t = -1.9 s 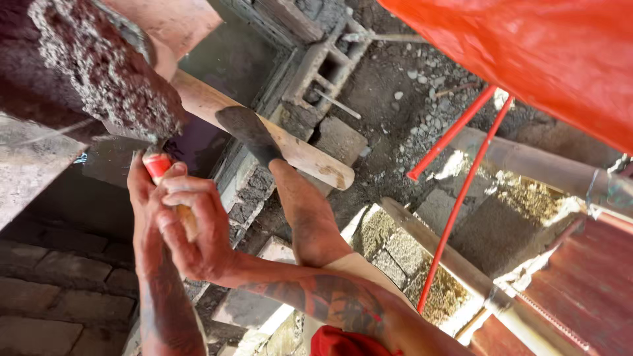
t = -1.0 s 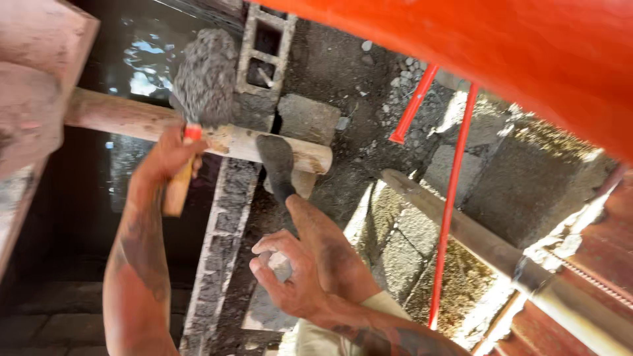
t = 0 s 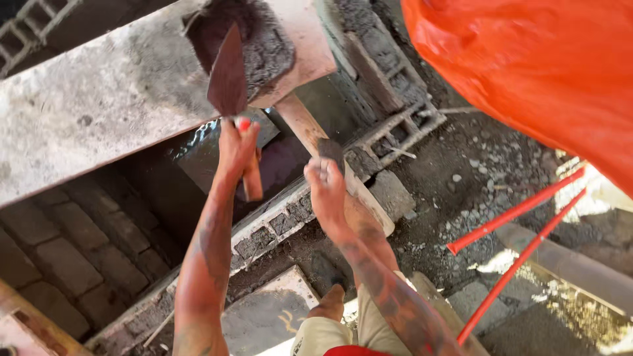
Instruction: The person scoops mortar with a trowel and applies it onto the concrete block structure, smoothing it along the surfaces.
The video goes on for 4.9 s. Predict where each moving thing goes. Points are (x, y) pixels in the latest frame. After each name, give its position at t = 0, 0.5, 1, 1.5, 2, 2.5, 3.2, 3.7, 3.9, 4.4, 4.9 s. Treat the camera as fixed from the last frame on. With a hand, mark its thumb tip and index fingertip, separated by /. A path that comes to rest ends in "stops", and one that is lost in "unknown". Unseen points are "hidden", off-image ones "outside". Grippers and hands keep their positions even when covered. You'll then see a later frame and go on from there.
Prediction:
steel trowel with wooden handle and red collar: (235, 109) (247, 79) (243, 72) (252, 59) (232, 51) (256, 112) (372, 140) (380, 133) (387, 129) (368, 119) (377, 123)
left hand: (255, 125)/(241, 124) (251, 72)/(237, 82) (262, 70)/(262, 74) (271, 57)/(271, 66) (251, 58)/(244, 64) (270, 133)/(264, 131) (373, 153)/(368, 156) (395, 134)/(393, 139) (400, 140)/(388, 138) (380, 129)/(369, 125) (392, 137)/(378, 128)
right hand: (309, 168)/(311, 163) (315, 131)/(323, 126) (300, 114)/(307, 108) (301, 117)/(305, 112) (298, 115)/(302, 109) (292, 152)/(298, 138) (377, 191)/(382, 182) (395, 164)/(398, 152) (393, 156)/(397, 145) (398, 141)/(400, 133) (403, 132)/(406, 125)

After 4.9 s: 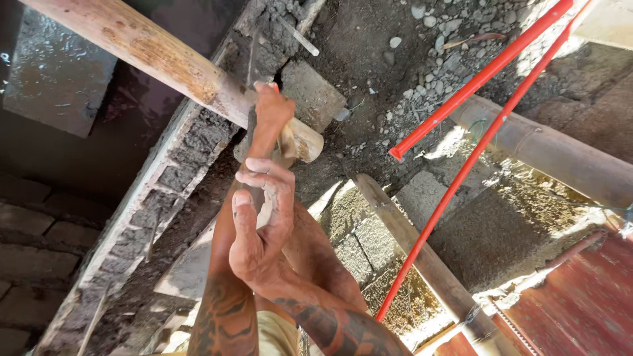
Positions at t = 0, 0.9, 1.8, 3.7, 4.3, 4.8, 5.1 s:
steel trowel with wooden handle and red collar: (261, 83) (296, 101) (329, 73) outside outside outside outside
left hand: (286, 98)/(265, 88) (318, 103)/(317, 110) (352, 71)/(348, 79) outside (7, 125)/outside outside outside
right hand: (244, 195)/(247, 177) (251, 173)/(250, 159) (261, 155)/(262, 141) outside outside outside outside

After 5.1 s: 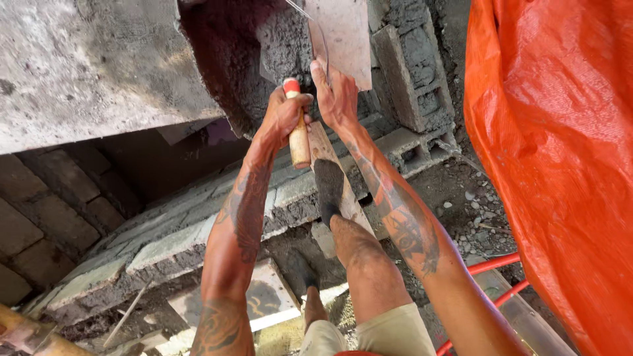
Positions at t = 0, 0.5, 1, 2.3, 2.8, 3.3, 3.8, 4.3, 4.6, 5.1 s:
steel trowel with wooden handle and red collar: (289, 79) (280, 70) (238, 126) (331, 239) (444, 231) (481, 129) (467, 140) (342, 228) (271, 164) outside
left hand: (309, 93)/(301, 92) (300, 98)/(288, 89) (263, 155)/(254, 145) (339, 272)/(330, 262) (449, 258)/(440, 249) (482, 142)/(479, 147) (468, 155)/(460, 161) (357, 247)/(347, 239) (289, 181)/(276, 177) (270, 26)/(261, 16)
right hand: (315, 59)/(316, 54) (306, 55)/(329, 38) (313, 117)/(339, 87) (502, 280)/(490, 266) (487, 233)/(481, 225) (481, 228)/(473, 221) (466, 225)/(460, 218) (435, 231)/(433, 225) (394, 179)/(393, 165) (338, 28)/(372, 9)

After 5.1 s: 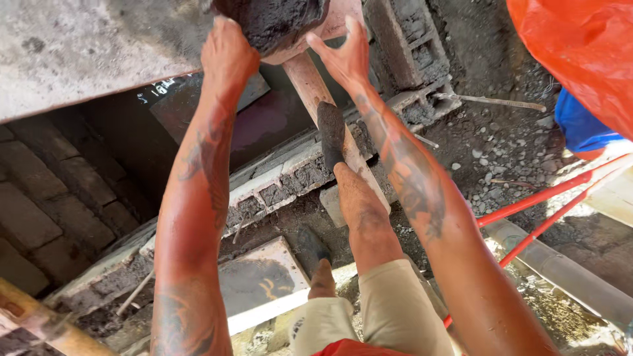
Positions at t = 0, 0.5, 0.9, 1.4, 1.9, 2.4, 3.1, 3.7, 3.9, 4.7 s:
steel trowel with wooden handle and red collar: (220, 14) (242, 43) (228, 68) (245, 77) (266, 57) (266, 67) (269, 166) (440, 218) (486, 189) (509, 106)
black mortar bucket with wire handle: (272, 20) (247, 28) (238, 28) (234, 29) (227, 33) (243, 34) (243, 34) hidden hidden hidden
left hand: (240, 44)/(231, 34) (245, 80)/(229, 60) (252, 74)/(242, 85) (264, 87)/(250, 89) (288, 73)/(283, 84) (285, 89)/(276, 92) (283, 191)/(277, 191) (443, 240)/(431, 239) (491, 211)/(480, 211) (509, 111)/(504, 122)
right hand: (311, 42)/(346, 19) (295, 46)/(326, 28) (295, 68)/(311, 48) (292, 70)/(311, 40) (289, 66)/(307, 37) (296, 61)/(340, 21) (445, 210)/(435, 196) (553, 206)/(544, 197) (541, 189)/(532, 181) (508, 193)/(502, 189)

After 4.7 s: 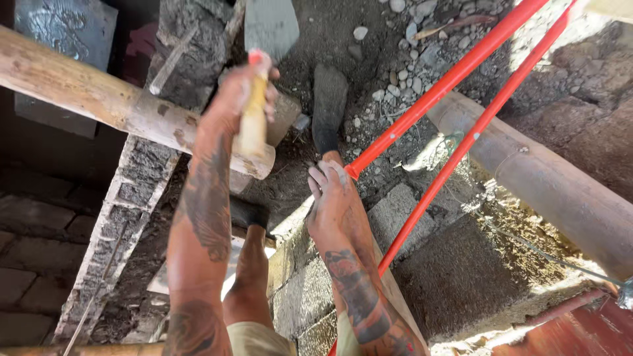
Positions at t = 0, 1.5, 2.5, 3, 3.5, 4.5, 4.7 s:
steel trowel with wooden handle and red collar: (263, 51) (230, 150) (211, 115) (201, 68) (228, 11) (199, 256) (116, 347)
left hand: (266, 61)/(275, 76) (242, 159)/(235, 158) (238, 129)/(203, 111) (242, 111)/(216, 90) (262, 7)/outside (212, 275)/(202, 272) (144, 347)/(143, 348)
right hand: (334, 169)/(332, 160) (326, 172)/(328, 164) (329, 158)/(326, 147) (324, 160)/(321, 151) (325, 155)/(325, 148) (320, 187)/(320, 183) outside

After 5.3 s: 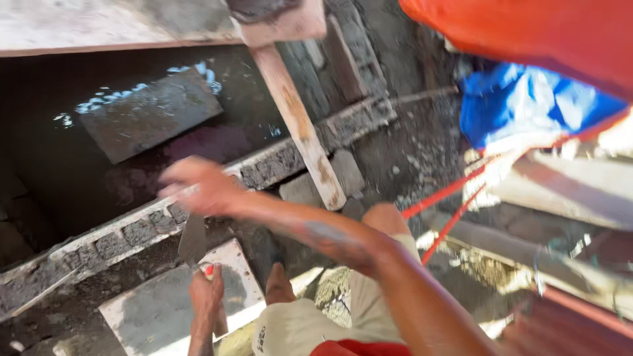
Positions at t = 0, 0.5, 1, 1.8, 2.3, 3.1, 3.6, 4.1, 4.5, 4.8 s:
steel trowel with wooden handle and red collar: (200, 259) (211, 85) (212, 57) (233, 42) (253, 4) (212, 52) (268, 154) (380, 178) (433, 149) (446, 84)
black mortar bucket with wire handle: (265, 8) (265, 8) outside outside outside outside hidden hidden hidden hidden
left hand: (220, 261)/(206, 264) (224, 100)/(213, 106) (234, 56)/(223, 63) (248, 45)/(237, 55) (261, 8)/(263, 23) (219, 55)/(224, 70) (272, 162)/(272, 170) (382, 183)/(377, 191) (431, 143)/(429, 155) (446, 82)/(444, 95)
right hand: (173, 196)/(172, 179) (298, 62)/(314, 54) (272, 34)/(300, 22) (282, 33)/(290, 18) (283, 35)/(291, 15) (329, 94)/(334, 82) (390, 158)/(386, 152) (460, 166)/(459, 161) (460, 157)/(458, 156) (450, 153)/(447, 153)

